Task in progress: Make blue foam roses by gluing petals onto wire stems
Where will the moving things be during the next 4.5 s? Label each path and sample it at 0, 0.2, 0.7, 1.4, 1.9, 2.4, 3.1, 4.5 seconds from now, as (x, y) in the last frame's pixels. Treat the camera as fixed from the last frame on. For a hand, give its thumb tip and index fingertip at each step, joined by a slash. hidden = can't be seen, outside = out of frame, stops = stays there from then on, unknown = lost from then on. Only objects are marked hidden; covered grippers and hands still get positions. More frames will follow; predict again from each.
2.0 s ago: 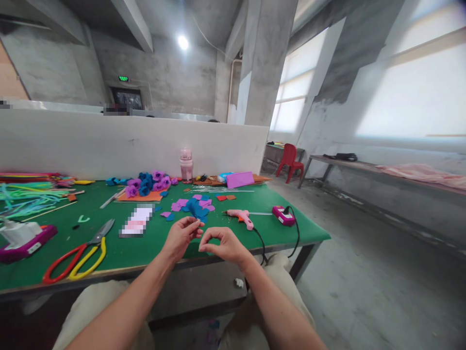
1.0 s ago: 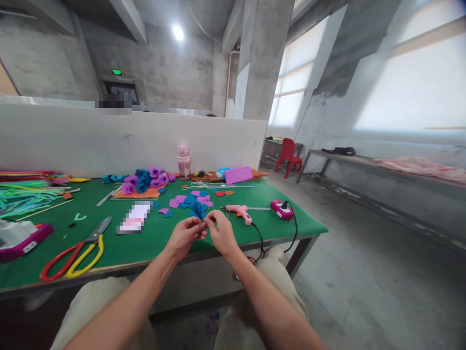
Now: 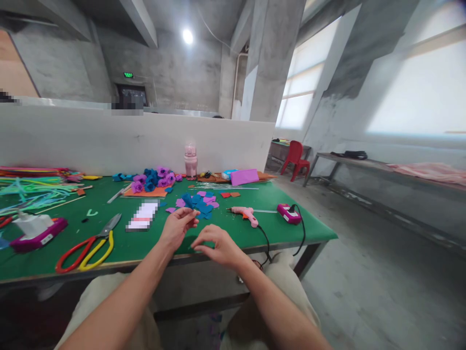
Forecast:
blue foam rose on wire stem: (189, 202) (199, 206) (213, 213) (216, 209) (208, 217) (209, 214) (208, 214) (186, 188)
left hand: (198, 213)/(194, 214) (207, 220)/(203, 222) (212, 226)/(210, 224) (208, 223)/(210, 213) (213, 225)/(211, 218) (212, 226)/(209, 220) (212, 225)/(208, 222) (191, 193)/(189, 195)
right hand: (195, 249)/(195, 251) (208, 225)/(208, 226) (214, 220)/(213, 222) (215, 220)/(213, 223) (209, 226)/(209, 227) (207, 227)/(207, 231) (209, 227)/(208, 228) (206, 210)/(208, 208)

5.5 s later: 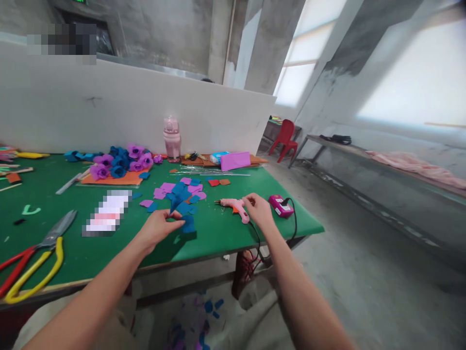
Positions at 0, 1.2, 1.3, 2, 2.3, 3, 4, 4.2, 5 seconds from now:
blue foam rose on wire stem: (177, 199) (180, 204) (180, 204) (184, 212) stops
pink hot glue gun: (236, 206) (220, 220) (217, 222) (206, 229) (203, 229) (202, 230) (202, 230) (202, 230) (205, 227)
left hand: (187, 223)/(183, 222) (181, 231)/(178, 230) (181, 231)/(177, 231) (180, 234)/(179, 237) stops
right hand: (240, 201)/(240, 205) (220, 225)/(218, 228) (217, 227)/(216, 232) (207, 238)/(207, 245) (205, 237)/(205, 244) (205, 238)/(203, 242) (204, 237)/(204, 243) (204, 237)/(206, 244) (207, 235)/(214, 244)

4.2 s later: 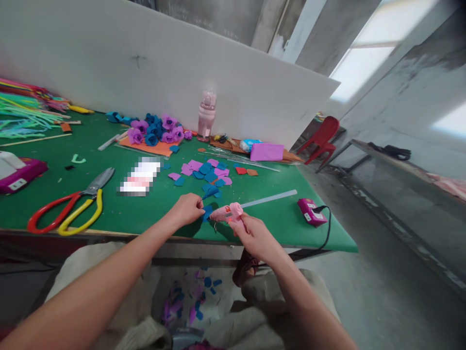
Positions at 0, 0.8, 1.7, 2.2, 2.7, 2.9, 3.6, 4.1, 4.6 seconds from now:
blue foam rose on wire stem: (209, 192) (209, 191) (209, 191) (209, 192) (209, 191) (209, 191) (209, 189) (193, 170) (212, 170)
pink hot glue gun: (229, 214) (233, 212) (235, 212) (229, 215) (233, 215) (235, 215) (254, 211) (262, 197) (271, 200)
blue foam petal: (208, 212) (208, 212) (208, 212) (208, 212) (208, 212) (208, 212) (208, 212) (208, 212) (217, 195)
left hand: (202, 211)/(201, 213) (202, 211)/(201, 213) (202, 211)/(201, 213) (202, 212)/(201, 214) (203, 211)/(201, 213) (203, 211)/(202, 214) (205, 208)/(202, 211) (204, 194)/(197, 192) (216, 194)/(211, 193)
right hand: (231, 222)/(230, 228) (234, 220)/(238, 231) (237, 220)/(236, 231) (231, 223)/(232, 234) (236, 223)/(237, 234) (238, 222)/(239, 234) (259, 213)/(252, 216) (264, 197)/(270, 206) (222, 193)/(221, 198)

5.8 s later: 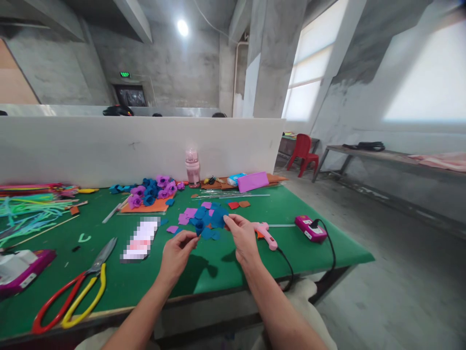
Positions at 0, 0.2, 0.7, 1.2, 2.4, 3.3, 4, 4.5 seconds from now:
blue foam rose on wire stem: (198, 225) (201, 227) (202, 226) (204, 229) stops
blue foam petal: (217, 219) (216, 219) (212, 224) (213, 225) (211, 226) stops
left hand: (199, 238)/(199, 240) (202, 238)/(202, 241) (206, 238)/(205, 242) (207, 241)/(207, 243) stops
right hand: (224, 216)/(224, 219) (222, 217)/(221, 219) (219, 221)/(216, 223) (218, 223)/(215, 225) (216, 226)/(216, 233) (213, 229)/(214, 234) stops

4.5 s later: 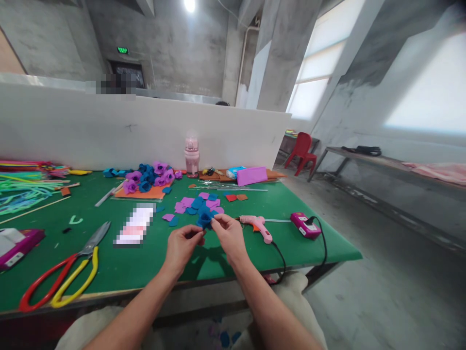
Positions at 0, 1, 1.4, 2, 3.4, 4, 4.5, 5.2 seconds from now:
blue foam rose on wire stem: (205, 220) (202, 217) (202, 217) (201, 218) (200, 217) (201, 216) (198, 213) (197, 212)
left hand: (205, 232)/(205, 233) (205, 230)/(205, 232) (206, 231)/(206, 232) (200, 226)/(201, 222) (196, 223)/(195, 213) (203, 229)/(202, 227) (200, 225)/(197, 225) (199, 225)/(196, 225)
right hand: (211, 220)/(210, 222) (204, 229)/(204, 219) (204, 227)/(207, 216) (203, 228)/(209, 220) (203, 230)/(207, 221) (204, 230)/(209, 221) (201, 231)/(204, 224) (200, 230)/(202, 224)

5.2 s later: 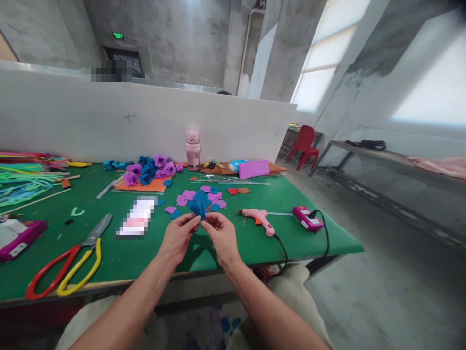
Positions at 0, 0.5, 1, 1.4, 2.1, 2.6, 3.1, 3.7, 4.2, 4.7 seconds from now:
blue foam rose on wire stem: (199, 204) (198, 204) (191, 208) (193, 210) (199, 205) (191, 203) (191, 206) stops
pink hot glue gun: (258, 217) (258, 217) (258, 217) (258, 217) (258, 217) (258, 217) (257, 215) (233, 198) (211, 209) (215, 210)
right hand: (202, 222)/(204, 216) (203, 223)/(200, 216) (202, 232)/(196, 213) (202, 225)/(200, 218) (203, 224)/(201, 226) (255, 197)/(251, 199) (263, 225)/(264, 222) (238, 202)/(230, 207) (221, 220)/(217, 226) (222, 221)/(219, 225)

